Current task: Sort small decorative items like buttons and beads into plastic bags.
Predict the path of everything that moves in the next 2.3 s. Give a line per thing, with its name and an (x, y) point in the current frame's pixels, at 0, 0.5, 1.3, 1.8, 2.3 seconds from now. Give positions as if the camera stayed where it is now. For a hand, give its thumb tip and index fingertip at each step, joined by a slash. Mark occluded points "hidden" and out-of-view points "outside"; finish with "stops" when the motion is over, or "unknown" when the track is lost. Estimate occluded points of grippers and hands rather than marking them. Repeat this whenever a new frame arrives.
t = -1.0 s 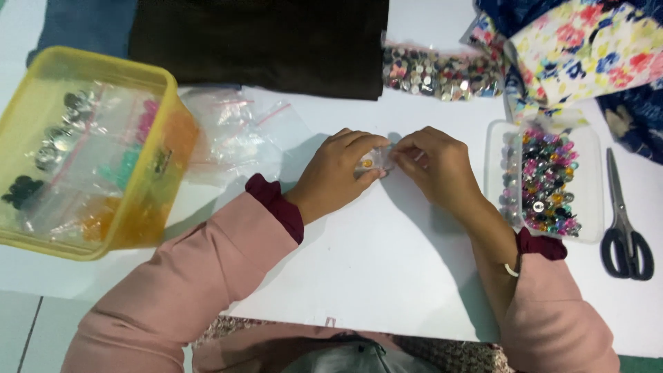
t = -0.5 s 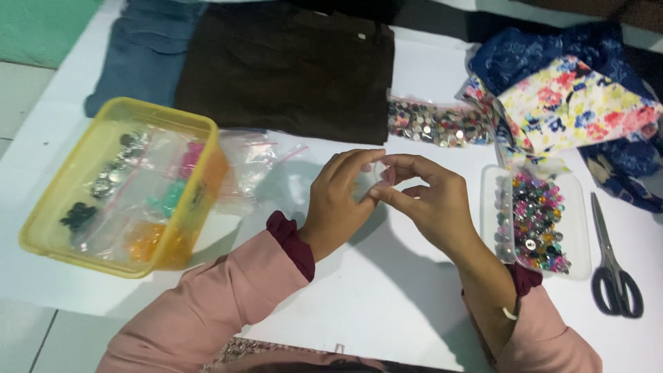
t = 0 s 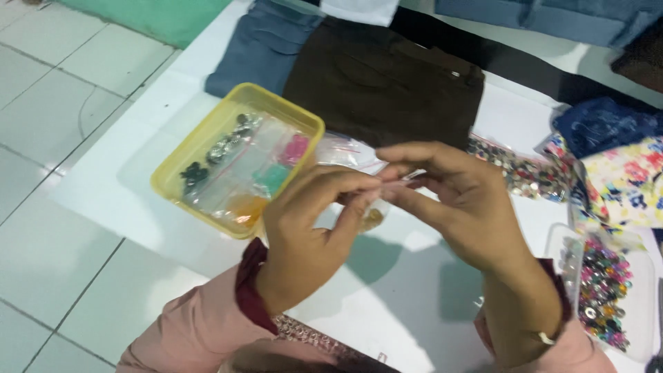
small clear zip bag with amber buttons: (371, 207) (237, 201) (237, 201) hidden hidden
left hand: (368, 186)/(372, 184) (185, 175)/(182, 157) (576, 239)/(603, 228) (591, 250)/(594, 253) (589, 254)/(584, 258)
right hand: (388, 192)/(382, 151) (224, 186)/(227, 167) (544, 231)/(557, 202) (626, 280)/(615, 264) (616, 282)/(615, 273)

